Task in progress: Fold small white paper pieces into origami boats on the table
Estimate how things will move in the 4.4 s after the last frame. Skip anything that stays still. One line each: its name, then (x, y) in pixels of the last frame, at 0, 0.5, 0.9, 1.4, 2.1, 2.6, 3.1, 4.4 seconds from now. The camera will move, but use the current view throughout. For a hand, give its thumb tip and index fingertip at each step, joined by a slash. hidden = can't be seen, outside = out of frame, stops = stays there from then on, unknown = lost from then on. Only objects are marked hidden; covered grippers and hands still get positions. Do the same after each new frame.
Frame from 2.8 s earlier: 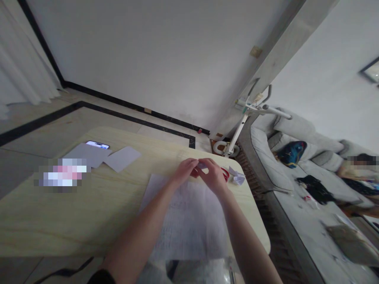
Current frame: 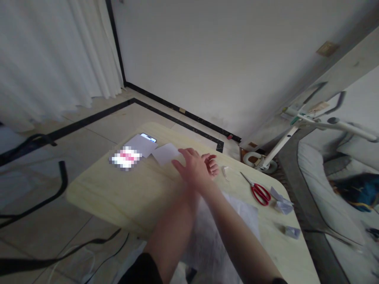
small white paper sheet: (141, 145) (141, 145) (141, 145) (140, 145) (141, 144) (155, 130) (167, 144) (143, 132)
right hand: (176, 161)/(177, 151) (160, 160)/(167, 150) (164, 160)/(169, 149) (144, 156)/(141, 149) (147, 154)/(143, 150) (165, 134)/(162, 126) (175, 147)/(172, 139) (153, 138)/(145, 133)

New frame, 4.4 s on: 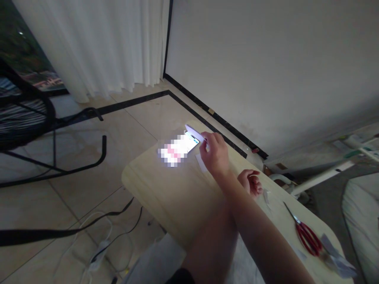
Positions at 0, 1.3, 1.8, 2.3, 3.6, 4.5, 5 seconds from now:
small white paper sheet: (201, 163) (201, 163) (210, 158) (273, 161) (301, 211) (302, 217) (303, 214)
small white paper sheet: (195, 133) (182, 145) stops
left hand: (255, 173)/(257, 174) (256, 172)/(259, 174) (255, 174)/(258, 175) (256, 169)/(263, 176) (284, 196)/(276, 191) (293, 206)/(280, 188) (288, 204)/(279, 200)
right hand: (209, 144)/(202, 136) (209, 152)/(217, 143) (208, 164)/(216, 156) (264, 165)/(271, 155) (308, 215)/(298, 215) (302, 217)/(294, 212) (302, 216)/(296, 208)

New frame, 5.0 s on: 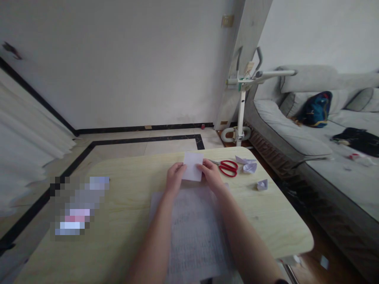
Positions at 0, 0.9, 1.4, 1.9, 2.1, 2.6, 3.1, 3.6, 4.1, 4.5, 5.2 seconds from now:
left hand: (187, 166)/(186, 167) (186, 166)/(183, 159) (188, 166)/(184, 157) (190, 166)/(188, 160) (191, 165)/(185, 158) (193, 167)/(190, 161) (193, 166)/(190, 161) (190, 165)/(190, 166) stops
right hand: (198, 166)/(195, 163) (200, 170)/(191, 162) (193, 169)/(192, 163) (193, 168)/(190, 167) (195, 166)/(193, 166) (196, 165)/(194, 167) (197, 165)/(195, 168) (195, 165)/(195, 169) (195, 165)/(196, 170) (196, 164)/(195, 169) (198, 165)/(198, 174)

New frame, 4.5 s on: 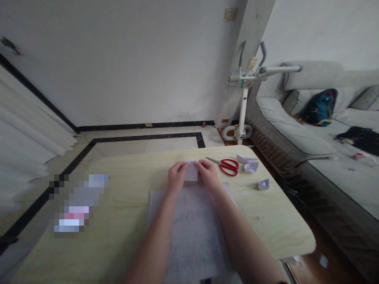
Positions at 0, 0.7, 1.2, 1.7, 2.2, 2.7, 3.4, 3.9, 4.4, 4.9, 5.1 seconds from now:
small white paper sheet: (191, 171) (191, 172) (189, 170) (190, 167) (189, 166) (190, 165) stops
left hand: (188, 164)/(189, 169) (189, 164)/(190, 168) (186, 163)/(187, 166) (187, 164)/(186, 164) (188, 164)/(186, 159) stops

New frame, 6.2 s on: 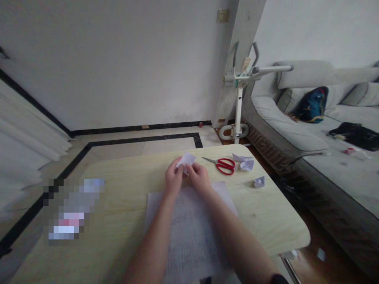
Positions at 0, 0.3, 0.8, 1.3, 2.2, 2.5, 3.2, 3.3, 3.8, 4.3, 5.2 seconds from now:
left hand: (184, 164)/(182, 158) (183, 164)/(181, 158) (183, 165)/(181, 157) (182, 163)/(181, 163) (181, 164)/(180, 166) (181, 164)/(182, 169) (180, 163)/(182, 170) (181, 163)/(182, 170) (185, 164)/(185, 169) stops

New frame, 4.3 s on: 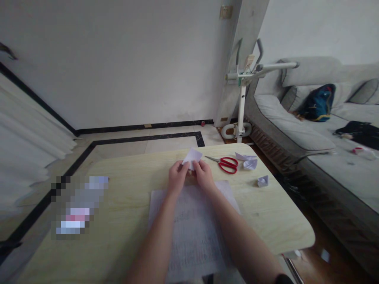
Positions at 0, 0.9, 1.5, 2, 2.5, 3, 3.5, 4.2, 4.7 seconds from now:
left hand: (189, 162)/(189, 166) (186, 162)/(188, 166) (186, 163)/(187, 169) (185, 162)/(187, 165) (187, 162)/(188, 167) (187, 162)/(188, 174) (192, 163)/(193, 167) (188, 163)/(188, 163) (194, 166)/(190, 161)
right hand: (194, 161)/(193, 168) (196, 161)/(196, 170) (197, 164)/(198, 171) (195, 163)/(196, 171) (198, 158)/(198, 163) (200, 158)/(201, 163) (198, 159)/(201, 165) (198, 159)/(200, 160) (197, 160)/(196, 163)

